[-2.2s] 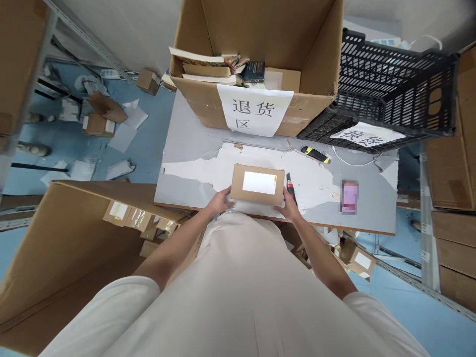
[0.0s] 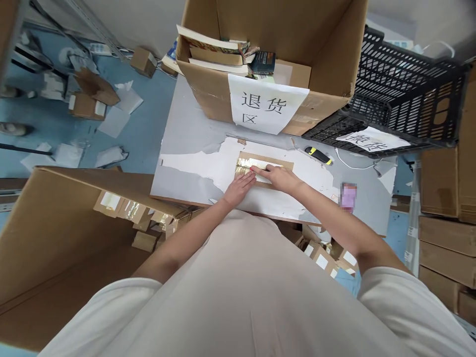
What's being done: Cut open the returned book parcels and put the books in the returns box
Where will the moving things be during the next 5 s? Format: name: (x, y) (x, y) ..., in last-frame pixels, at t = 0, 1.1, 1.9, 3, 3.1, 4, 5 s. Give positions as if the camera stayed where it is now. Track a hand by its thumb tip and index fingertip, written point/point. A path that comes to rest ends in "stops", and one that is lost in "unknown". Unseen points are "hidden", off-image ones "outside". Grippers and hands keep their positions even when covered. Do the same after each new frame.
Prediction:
red and black utility knife: (260, 171) (317, 185) (371, 203) (337, 198) (337, 201) (330, 217) (340, 172)
left hand: (247, 185)/(257, 180) (248, 184)/(257, 181) (258, 190)/(262, 159) (258, 185)/(261, 154) (258, 185)/(261, 154) (246, 189)/(245, 174) (237, 174)/(236, 176)
right hand: (272, 176)/(253, 167) (305, 184)/(288, 176) (304, 200)/(307, 185) (299, 212)/(294, 196) (298, 213)/(293, 197) (278, 183)/(275, 177) (301, 167)/(300, 168)

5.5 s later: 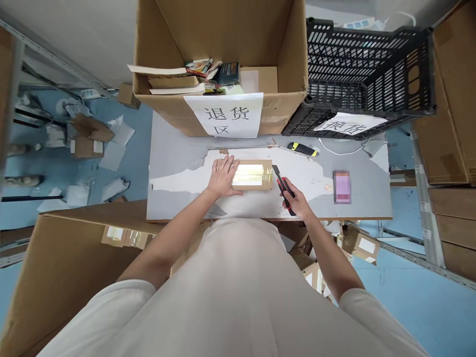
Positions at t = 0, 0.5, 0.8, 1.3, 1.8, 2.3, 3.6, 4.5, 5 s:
small cardboard parcel box: (249, 175) (250, 175) (248, 176) (247, 176) (245, 175) (244, 187) (242, 185) stops
red and black utility knife: (284, 190) (290, 191) (288, 192) (282, 202) (275, 187) (273, 181) (274, 173) (233, 185) (234, 185)
left hand: (243, 193)/(238, 161) (243, 191)/(239, 161) (243, 191)/(240, 162) (245, 191)/(239, 161) (228, 192)/(221, 179) (222, 182)/(222, 190) (239, 202)/(243, 198) (235, 200)/(241, 196) (236, 198)/(242, 195)
right hand: (284, 192)/(285, 179) (287, 194)/(284, 178) (286, 197)/(283, 181) (284, 210)/(283, 196) (265, 191)/(273, 186) (267, 181)/(272, 183) (270, 181)/(274, 180) (238, 191)/(238, 185) (241, 191)/(241, 185)

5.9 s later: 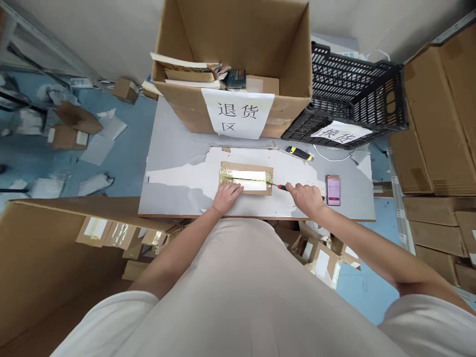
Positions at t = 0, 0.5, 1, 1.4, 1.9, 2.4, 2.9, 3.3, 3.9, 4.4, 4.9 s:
red and black utility knife: (283, 187) (301, 195) (293, 193) (292, 198) (270, 184) (272, 204) (273, 189) (276, 166) (284, 187) (280, 196) (287, 186)
left hand: (238, 192)/(245, 188) (242, 195)/(243, 172) (242, 194)/(242, 164) (243, 192)/(240, 162) (233, 186)/(229, 175) (233, 171)/(227, 154) (222, 162)/(220, 161) (222, 189)/(215, 172) (241, 193)/(237, 162) (241, 194)/(238, 165) (242, 202)/(243, 180)
right hand: (301, 192)/(292, 189) (294, 198)/(294, 185) (285, 199)/(282, 186) (290, 208)/(285, 195) (264, 180)/(263, 178) (269, 197)/(267, 195) (272, 187)/(271, 187) (276, 170)/(275, 166) (278, 190)/(277, 176) (282, 205)/(275, 194) (285, 197)/(287, 186)

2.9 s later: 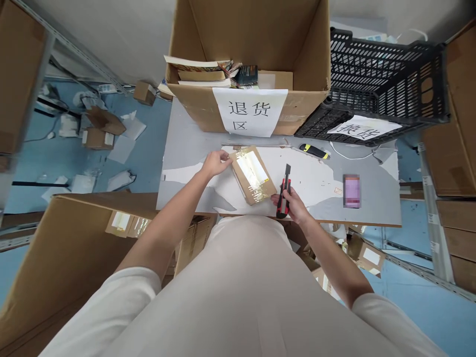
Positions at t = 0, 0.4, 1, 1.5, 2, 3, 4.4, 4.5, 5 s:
red and black utility knife: (284, 192) (289, 171) (294, 193) (292, 201) (297, 186) (297, 197) stops
left hand: (232, 162)/(230, 161) (232, 190)/(225, 173) (251, 194)/(247, 163) (250, 195)/(248, 166) (252, 202)/(253, 180) (249, 217)/(253, 193) (243, 188)/(243, 186) (250, 193)/(248, 189) (233, 205)/(231, 164)
right hand: (283, 188)/(282, 188) (287, 171)/(286, 166) (289, 191)/(289, 177) (294, 207)/(286, 195) (297, 198)/(299, 186) (265, 161)/(267, 159) (267, 193)/(258, 190) (262, 191)/(260, 189) (270, 201)/(278, 180)

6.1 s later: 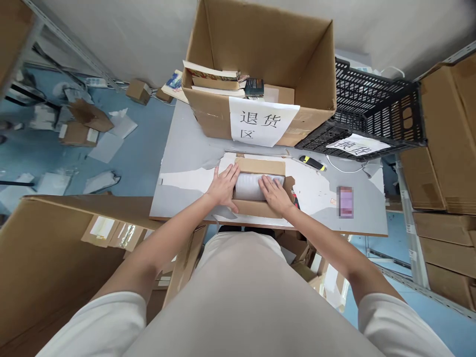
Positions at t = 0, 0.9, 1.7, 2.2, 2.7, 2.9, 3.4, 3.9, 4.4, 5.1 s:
small cardboard parcel box: (260, 186) (255, 175) hidden hidden hidden (254, 184) stops
paperback book with colorful cover: hidden (264, 164) (260, 181) (255, 193) (257, 186) (284, 189) (287, 189) (281, 193) (286, 190) (276, 200)
white foam wrapping sleeve: (254, 186) (285, 181) (287, 224) (303, 226) (272, 213) (202, 181) (192, 185) (195, 189) stops
left hand: (240, 210)/(241, 169) (245, 196)/(243, 153) (238, 181)/(238, 169) (241, 193)/(244, 183) (214, 183)/(222, 180) (164, 177)/(162, 167) (216, 195)/(208, 182) (247, 211)/(253, 196) (252, 213)/(250, 203) (256, 216)/(270, 213)
right hand: (268, 192)/(259, 181) (313, 181)/(303, 171) (354, 190)/(355, 173) unknown

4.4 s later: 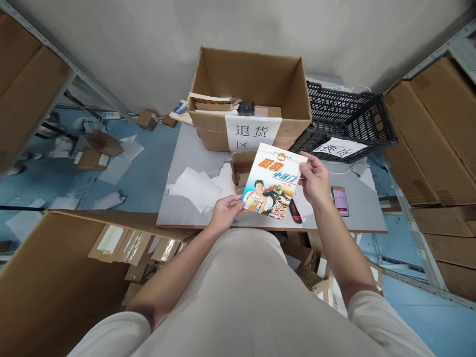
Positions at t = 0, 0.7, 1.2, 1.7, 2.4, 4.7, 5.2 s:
small cardboard parcel box: (241, 170) (241, 170) (241, 170) (241, 170) (241, 170) (265, 178) (357, 211)
paperback book with colorful cover: (274, 181) (265, 189) (271, 184) (279, 193) (263, 186) hidden hidden
left hand: (247, 203)/(246, 197) (250, 203)/(263, 204) (248, 206)/(251, 198) (263, 210)/(269, 208) (245, 207)/(246, 202) unknown
right hand: (300, 163)/(301, 155) (289, 169)/(285, 161) (289, 163)/(287, 158) (288, 164)/(283, 146) (287, 161)/(281, 160) (277, 203)/(278, 190) (353, 254)/(358, 244)

